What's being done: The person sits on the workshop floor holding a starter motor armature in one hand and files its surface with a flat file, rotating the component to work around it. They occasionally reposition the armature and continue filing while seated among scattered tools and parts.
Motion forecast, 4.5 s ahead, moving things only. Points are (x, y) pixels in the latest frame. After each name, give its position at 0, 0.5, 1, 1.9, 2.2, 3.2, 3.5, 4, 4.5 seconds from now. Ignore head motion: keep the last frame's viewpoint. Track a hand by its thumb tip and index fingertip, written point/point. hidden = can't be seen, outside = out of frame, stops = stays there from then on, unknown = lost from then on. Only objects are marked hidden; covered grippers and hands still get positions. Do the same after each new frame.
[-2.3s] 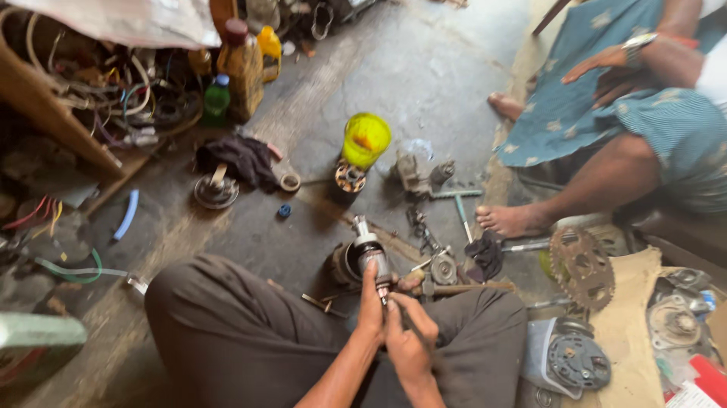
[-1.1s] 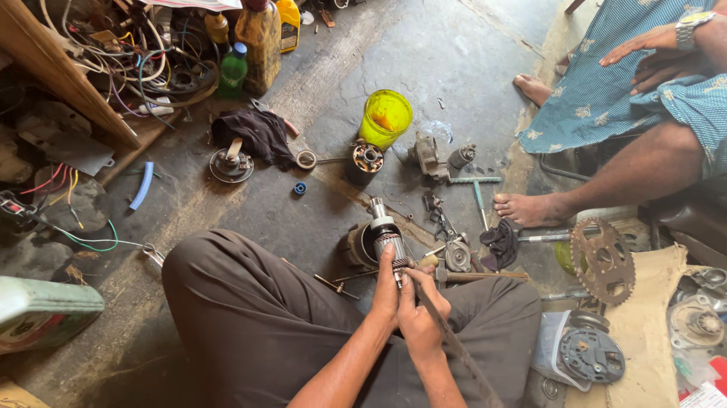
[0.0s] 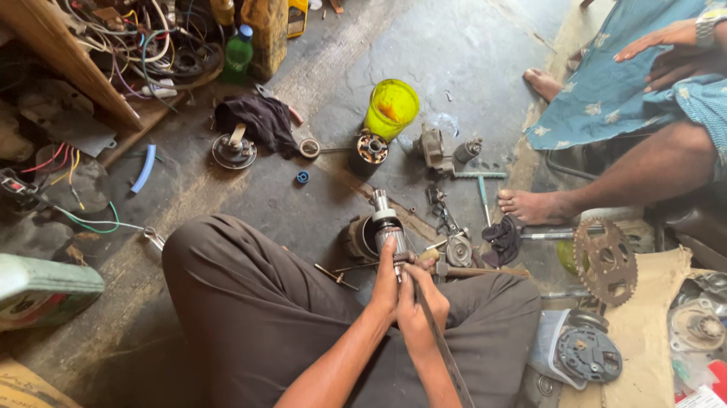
long flat metal file blade: (444, 348) (495, 334) (489, 346) (476, 353) (457, 345) (490, 346) (498, 346) (467, 338) (474, 337)
right hand: (405, 274)/(409, 264) (423, 278)/(423, 270) (411, 275)/(412, 269) (408, 274)/(410, 266) (407, 272)/(409, 263) (418, 279)/(420, 271) (411, 274)/(412, 268) (404, 271)/(408, 263) (406, 272)/(408, 265)

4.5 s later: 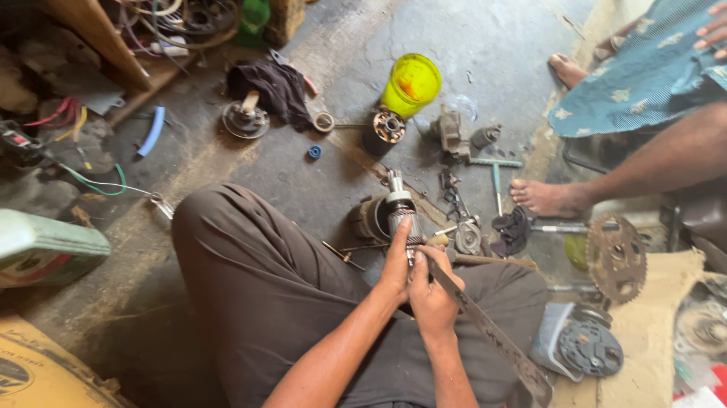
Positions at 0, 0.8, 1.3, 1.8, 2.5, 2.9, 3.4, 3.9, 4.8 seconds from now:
long flat metal file blade: (486, 324) (505, 336) (493, 338) (468, 336) (466, 338) (511, 340) (502, 335) (504, 335) (487, 330)
right hand: (420, 255)/(422, 248) (437, 266)/(441, 256) (423, 265)/(425, 253) (421, 261)/(423, 249) (419, 260)/(419, 248) (435, 261)/(434, 251) (425, 260)/(424, 250) stops

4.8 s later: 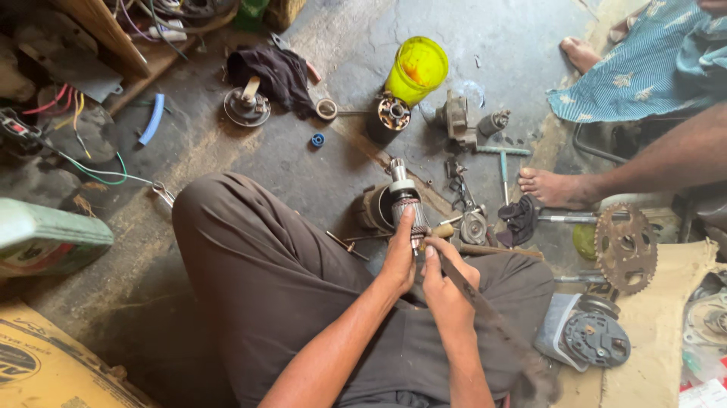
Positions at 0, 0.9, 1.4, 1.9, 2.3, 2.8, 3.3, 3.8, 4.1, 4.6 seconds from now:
long flat metal file blade: (492, 321) (468, 314) (497, 324) (468, 328) (447, 330) (457, 327) (467, 330) (508, 338) stops

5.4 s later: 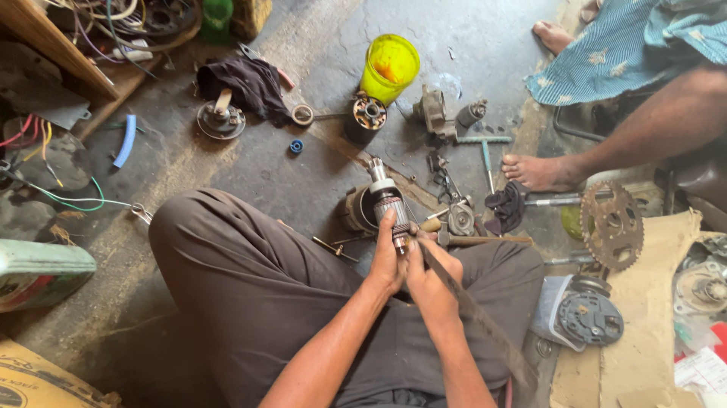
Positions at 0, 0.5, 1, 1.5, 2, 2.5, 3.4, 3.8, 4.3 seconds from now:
long flat metal file blade: (474, 311) (482, 318) (478, 305) (460, 321) (461, 322) (465, 314) (493, 317) (457, 309) (449, 322)

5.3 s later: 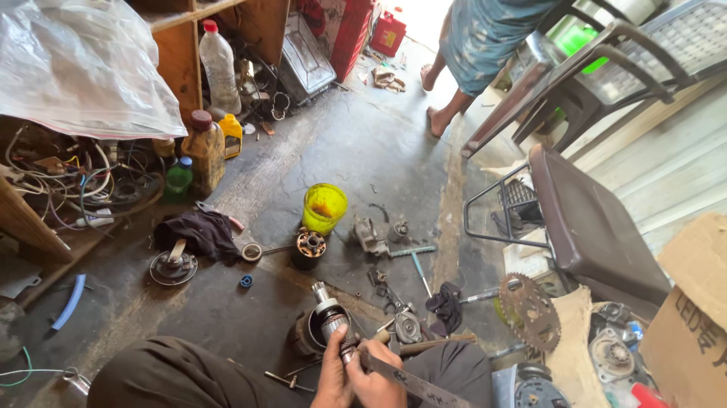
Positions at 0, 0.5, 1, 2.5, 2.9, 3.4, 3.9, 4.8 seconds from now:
long flat metal file blade: (416, 385) (381, 372) (369, 366) outside (449, 396) (445, 404) (443, 403) outside
left hand: (340, 325)/(354, 335) (341, 318)/(356, 330) (343, 310)/(358, 319) (341, 332)/(356, 343) stops

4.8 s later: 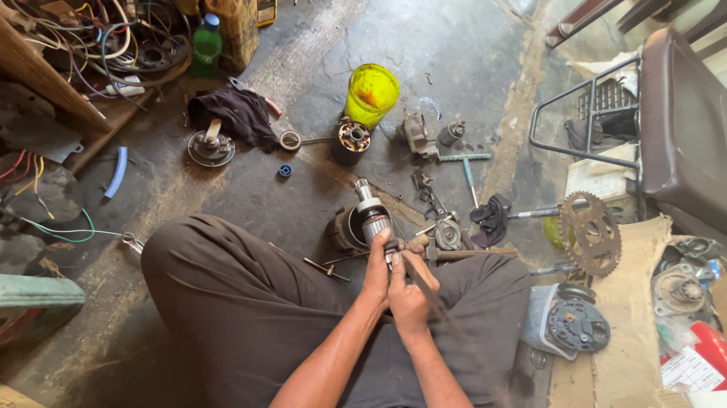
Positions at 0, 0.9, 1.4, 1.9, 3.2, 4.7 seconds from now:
long flat metal file blade: (452, 326) (485, 317) (498, 303) (492, 321) (447, 336) (484, 333)
right hand: (396, 255)/(400, 251) (397, 258)/(398, 255) (420, 253)/(421, 250) (407, 265)/(409, 250) (397, 262)/(397, 251) (400, 265)/(400, 254)

